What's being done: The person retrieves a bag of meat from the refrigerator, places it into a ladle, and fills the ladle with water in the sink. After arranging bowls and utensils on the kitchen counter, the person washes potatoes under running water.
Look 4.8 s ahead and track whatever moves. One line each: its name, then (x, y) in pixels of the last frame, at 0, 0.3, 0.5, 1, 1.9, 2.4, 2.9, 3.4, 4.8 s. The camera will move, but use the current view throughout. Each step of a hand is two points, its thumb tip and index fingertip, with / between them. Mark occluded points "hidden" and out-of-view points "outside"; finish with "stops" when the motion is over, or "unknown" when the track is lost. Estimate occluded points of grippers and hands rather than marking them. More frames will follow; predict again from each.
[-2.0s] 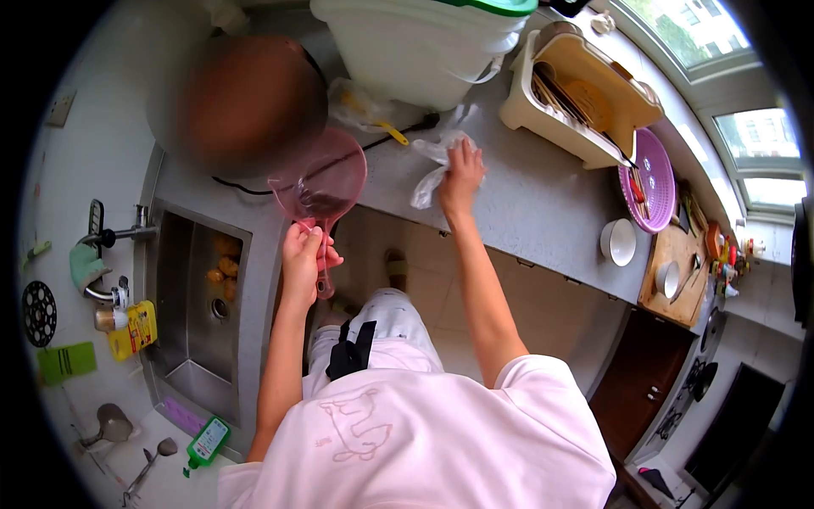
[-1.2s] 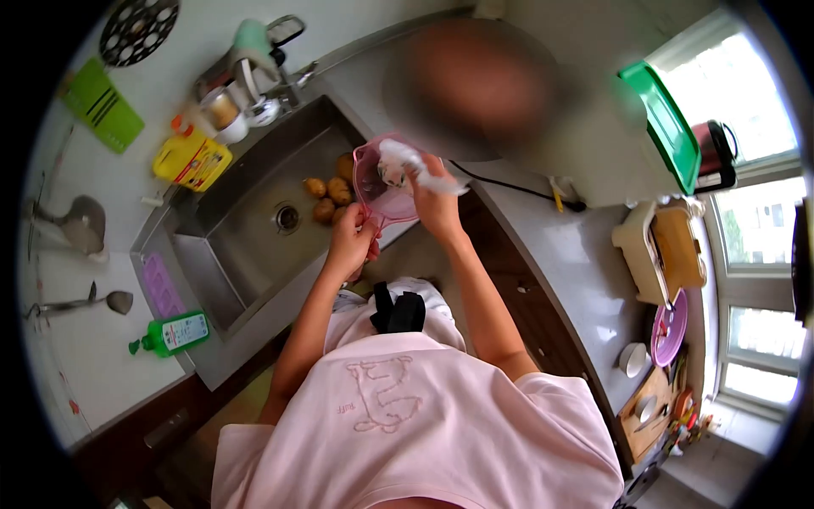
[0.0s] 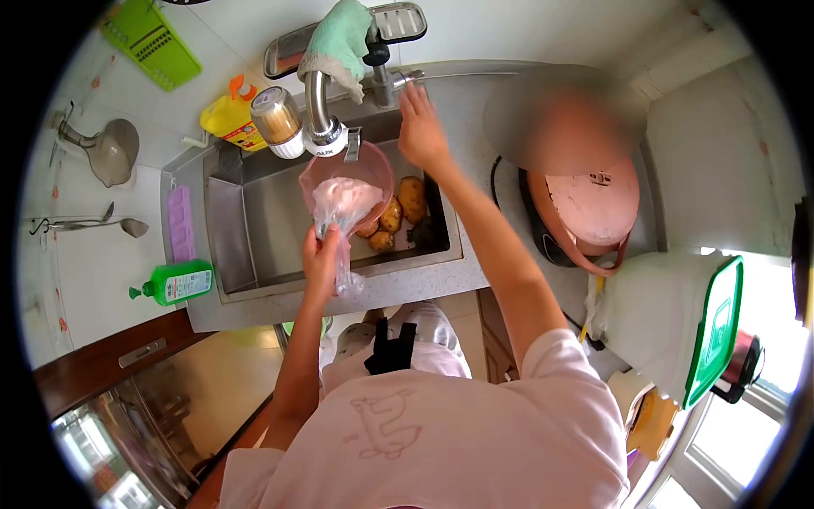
left hand: (333, 226)/(335, 227) (331, 219)/(334, 220) (330, 219)/(333, 220) (338, 220)/(342, 220) (331, 216)/(319, 195) (346, 217)/(335, 188) (352, 212)/(344, 184) (344, 203)/(341, 191) (340, 231)/(338, 233)
right hand: (408, 122)/(404, 92) (421, 95)/(416, 70) (418, 110)/(415, 84) (362, 209)/(358, 211) (352, 229)/(364, 206) (349, 228)/(369, 207) (347, 225)/(370, 208) (350, 230)/(375, 212) (350, 236)/(373, 215)

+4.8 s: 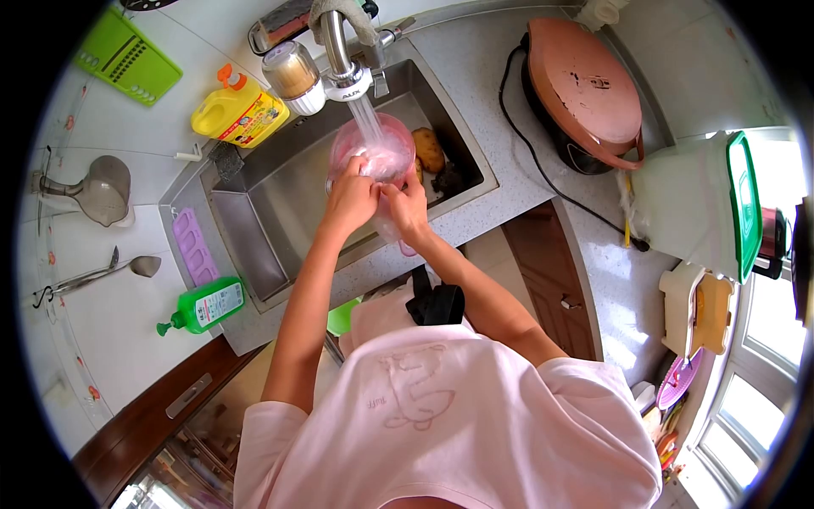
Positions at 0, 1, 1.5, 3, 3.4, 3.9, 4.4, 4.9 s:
pink plastic ladle: (374, 155) (380, 152) (377, 151) (375, 145) (378, 135) (382, 129) (396, 128) (545, 207)
clear bag of meat: (378, 163) (374, 159) (375, 163) (373, 152) (376, 143) (379, 134) (389, 134) (534, 200)
left hand: (374, 186)/(371, 190) (354, 174)/(346, 170) (361, 172)/(358, 165) (362, 169)/(361, 163) (367, 160)/(364, 149) (368, 152)/(362, 137) (378, 150)/(375, 138) (530, 219)/(526, 204)
right hand: (386, 187)/(402, 163) (392, 192)/(401, 167) (393, 191)/(401, 165) (413, 136)/(423, 127) (410, 182)/(409, 186) (413, 175)/(417, 191) (424, 185)/(422, 193) (541, 274)/(529, 272)

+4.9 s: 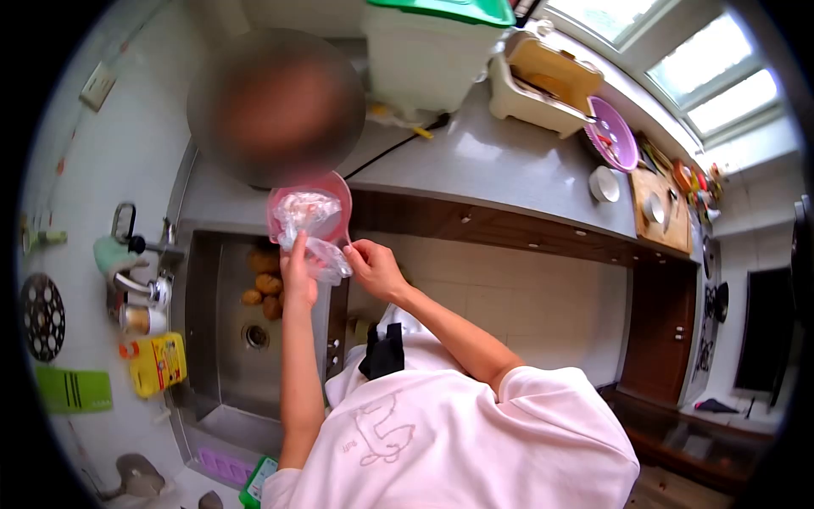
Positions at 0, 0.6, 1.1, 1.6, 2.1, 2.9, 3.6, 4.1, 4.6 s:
pink plastic ladle: (310, 211) (534, 161) (566, 164) stops
clear bag of meat: (308, 215) (528, 166) (562, 162) stops
white ceramic bowl: (654, 209) (654, 209) (654, 209) (654, 209) (654, 209) (655, 208) (618, 181) (611, 181) (599, 185)
wood-fronted dish rack drawer: (496, 232) (496, 232) (496, 232) (496, 232) (496, 232) (496, 232) (496, 232) (496, 232) (522, 256)
left hand: (302, 233)/(301, 226) (472, 171)/(464, 165) (497, 164)/(494, 161) (483, 169)/(482, 167) (452, 168)/(445, 171) (612, 189)/(611, 186) (600, 193)/(589, 187) (607, 191)/(593, 185) (604, 193)/(596, 186)
right hand: (346, 248)/(348, 255) (548, 195)/(540, 202) (575, 190)/(566, 196) (574, 197)/(569, 198) (589, 244)/(593, 242) (658, 217)/(656, 226) (631, 194)/(628, 184) (625, 192)/(620, 189) (590, 243)/(588, 230)

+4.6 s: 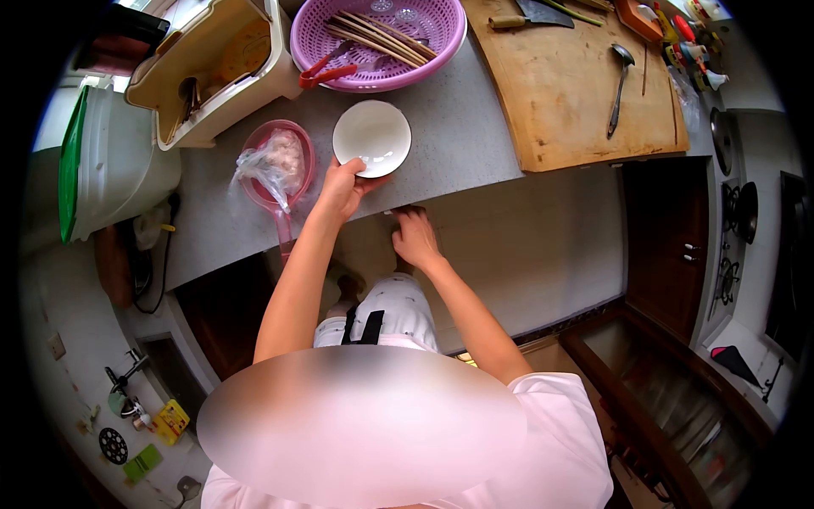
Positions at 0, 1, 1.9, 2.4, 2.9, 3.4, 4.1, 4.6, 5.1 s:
white ceramic bowl: (371, 137) (315, 341) (323, 381) (308, 357) (294, 360) (304, 366) (392, 407) (451, 343) (435, 317)
white ceramic bowl: (373, 144) (334, 307) (346, 336) (403, 300) (388, 287) (394, 279) (393, 294) (392, 308) (392, 308)
wood-fronted dish rack drawer: (404, 210) (424, 249) (432, 318) stops
left hand: (365, 161)/(363, 145) (319, 326)/(321, 296) (328, 351)/(342, 340) (303, 334)/(302, 304) (291, 341)/(291, 317) (300, 345)/(299, 320) (381, 327)/(388, 305) (375, 302)/(378, 289) (362, 307)/(368, 300)
right hand: (401, 232)/(395, 210) (405, 283)/(408, 279) (367, 352)/(357, 313) (391, 313)/(416, 287) (378, 301)/(404, 271) (382, 293)/(406, 267) (421, 334)/(418, 310) (444, 289)/(463, 271) (440, 283)/(450, 260)

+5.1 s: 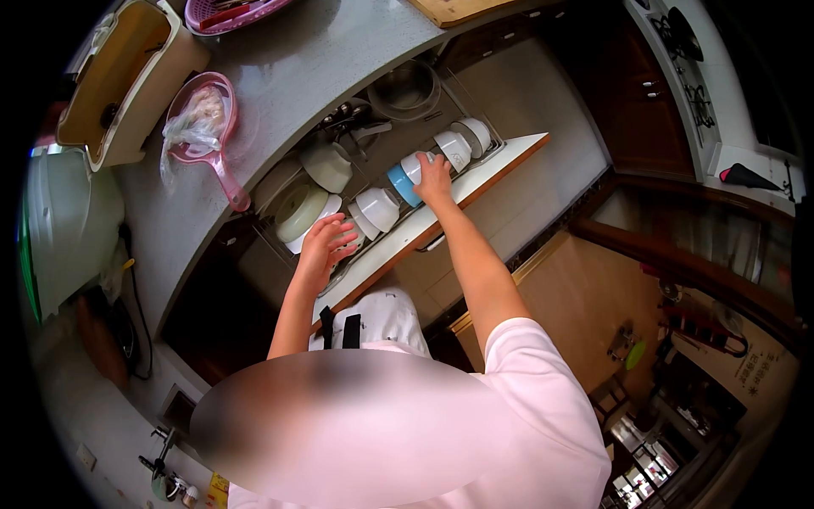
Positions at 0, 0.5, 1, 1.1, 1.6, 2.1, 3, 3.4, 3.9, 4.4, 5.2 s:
white ceramic bowl: (417, 167) (393, 173) (393, 173) (393, 173) hidden hidden hidden hidden hidden hidden hidden
wood-fronted dish rack drawer: (427, 228) (427, 228) (414, 215) (397, 207) (344, 153) (329, 140) (339, 133) (339, 133) (339, 133) (339, 133) hidden
purple plastic colander: (237, 10) (237, 10) (237, 10) (237, 10) (237, 10) (237, 10) (237, 10) outside outside outside outside
bunch of wooden chopsticks: outside outside outside outside outside outside outside outside outside (292, 6) (117, 65)
left hand: (336, 221)/(343, 216) (330, 231)/(336, 224) (323, 236)/(325, 228) (325, 244)/(318, 230) (296, 228)/(273, 195) (268, 228)/(245, 217) (166, 234)/(161, 223) (171, 176)/(170, 163) (213, 100)/(215, 89) (205, 76)/(208, 65) (103, 67)/(119, 56)
right hand: (419, 186)/(418, 156) (414, 203)/(419, 181) (395, 240)/(399, 208) (384, 227)/(388, 197) (350, 173)/(353, 154) (339, 147)/(330, 124) (251, 77)/(267, 75) outside (326, 2)/outside (300, 17)/(303, 0) (125, 74)/(133, 71)

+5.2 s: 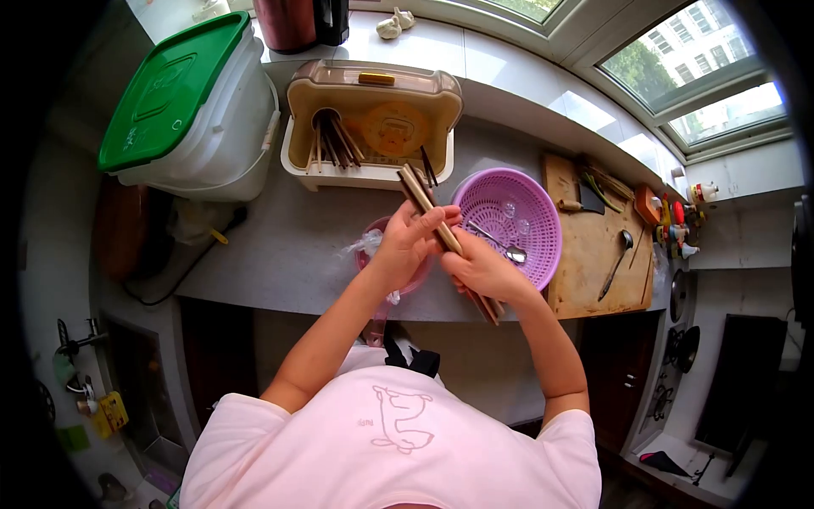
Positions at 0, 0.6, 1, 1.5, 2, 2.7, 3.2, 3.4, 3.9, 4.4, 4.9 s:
bunch of wooden chopsticks: (448, 241) (374, 185) (397, 147) (386, 146) stops
small clear glass: (509, 210) (509, 210) (509, 210) (509, 210) (509, 210) (509, 210) (508, 200) (505, 197) (511, 206) (499, 217) (504, 150)
small clear glass: (523, 227) (523, 227) (523, 227) (523, 227) (523, 227) (532, 222) (526, 205) (522, 202) (524, 206) (534, 217) (543, 160)
left hand: (435, 209)/(437, 195) (314, 150)/(332, 155) (309, 159)/(323, 158) (333, 175)/(344, 174) (459, 235)/(462, 237) (494, 259)/(494, 252) (499, 242)/(497, 239) (494, 243)/(493, 239) (498, 219)/(496, 223) (502, 202)/(505, 211) (521, 162)/(509, 144)
right hand: (443, 254)/(443, 252) (357, 180)/(359, 183) (385, 144)/(382, 148) (394, 148)/(404, 145) (542, 249)/(543, 241) (530, 229)/(538, 215) (511, 210)/(514, 192) (508, 209)/(510, 196) (510, 216)/(521, 198) (528, 210)/(528, 208) (539, 163)/(539, 149)

